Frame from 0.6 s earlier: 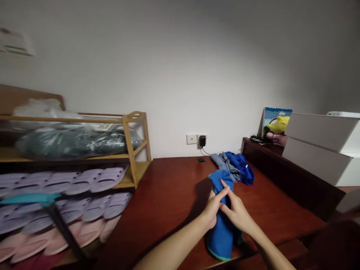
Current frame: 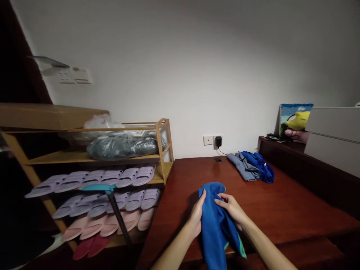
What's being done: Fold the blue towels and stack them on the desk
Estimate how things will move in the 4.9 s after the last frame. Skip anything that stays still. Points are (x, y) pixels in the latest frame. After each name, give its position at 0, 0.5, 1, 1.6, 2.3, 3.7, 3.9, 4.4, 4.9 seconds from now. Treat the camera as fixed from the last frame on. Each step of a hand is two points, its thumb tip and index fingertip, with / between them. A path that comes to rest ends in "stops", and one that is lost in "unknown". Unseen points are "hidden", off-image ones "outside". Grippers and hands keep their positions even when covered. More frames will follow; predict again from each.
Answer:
blue towel with green trim: (217, 223) (219, 227) (220, 228) (218, 225) (223, 224) (220, 221) (217, 216) (216, 211) (219, 212)
left hand: (206, 190)/(216, 196) (206, 200)/(205, 205) (197, 208)/(199, 195) (192, 210)/(190, 198) (176, 209)/(176, 198) (177, 193)/(176, 187) (180, 183)/(180, 177) (177, 182)/(179, 180) (179, 177)/(174, 178)
right hand: (216, 199)/(214, 201) (227, 201)/(227, 205) (235, 208)/(228, 194) (238, 217)/(232, 196) (263, 209)/(256, 190) (254, 177)/(253, 180) (238, 177)/(238, 179) (237, 179)/(239, 179) (245, 176)/(245, 176)

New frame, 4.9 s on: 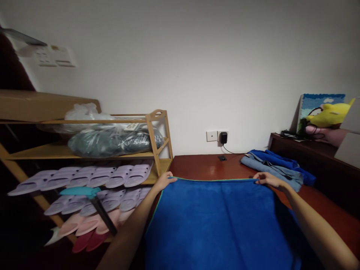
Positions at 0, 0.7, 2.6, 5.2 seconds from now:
blue towel with green trim: (222, 225) (223, 225) (228, 232) (227, 231)
left hand: (177, 178)/(171, 180) (187, 188)/(184, 179) unknown
right hand: (256, 182)/(255, 181) (259, 172)/(260, 170) (341, 263)/(325, 233) (283, 216)/(278, 199)

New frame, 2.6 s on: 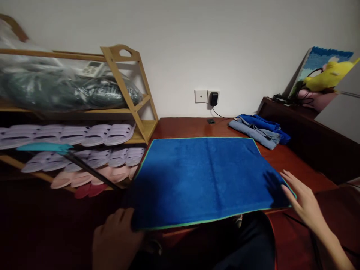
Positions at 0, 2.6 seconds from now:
right hand: (287, 191)/(283, 175) (254, 167)/(253, 155)

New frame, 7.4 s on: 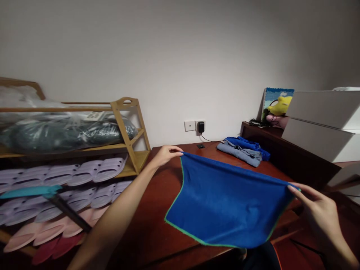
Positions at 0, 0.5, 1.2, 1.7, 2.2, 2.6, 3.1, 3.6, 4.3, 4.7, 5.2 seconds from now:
blue towel with green trim: (228, 201) (225, 183) (220, 182) (217, 216) (203, 236) (199, 227) (198, 213) (197, 207) (194, 204) (195, 203) (196, 198)
left hand: (183, 154)/(183, 153) (166, 143)/(164, 143) (131, 149)/(134, 149) (39, 192)/(67, 201) unknown
right hand: (289, 188)/(290, 185) (291, 158)/(294, 154) unknown

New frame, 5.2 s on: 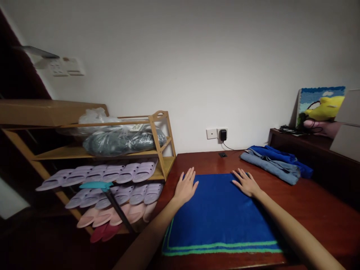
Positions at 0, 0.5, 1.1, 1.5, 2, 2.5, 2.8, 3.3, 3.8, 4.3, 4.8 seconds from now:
blue towel with green trim: (220, 211) (220, 211) (220, 214) (222, 214) (220, 212) (220, 213) (220, 213) (221, 214) (213, 201) (207, 192) (199, 177)
left hand: (199, 184)/(197, 174) (197, 231)/(200, 208) (207, 210)/(207, 193) (205, 193)/(203, 182) (195, 181)/(192, 173) (192, 185)/(190, 177) (196, 209)/(197, 191) (194, 209)/(196, 194) (191, 180)/(189, 173) (192, 174)/(186, 169) unknown
right hand: (234, 184)/(234, 174) (252, 233)/(243, 209) (242, 215)/(235, 196) (238, 193)/(236, 181) (239, 183)/(239, 173) (242, 188)/(241, 177) (249, 212)/(242, 193) (252, 203)/(246, 189) (230, 178)/(232, 171) (221, 171)/(225, 166) (213, 164)/(217, 159)

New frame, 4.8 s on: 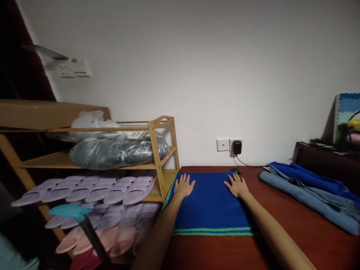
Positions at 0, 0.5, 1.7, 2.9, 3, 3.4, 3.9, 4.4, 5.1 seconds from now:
blue towel with green trim: (208, 201) (209, 189) (213, 189) (211, 186) stops
gray-blue towel: (309, 197) (309, 197) (309, 197) (297, 187) (297, 188) (299, 218) outside outside outside
right hand: (226, 182)/(230, 176) (223, 174)/(227, 169) unknown

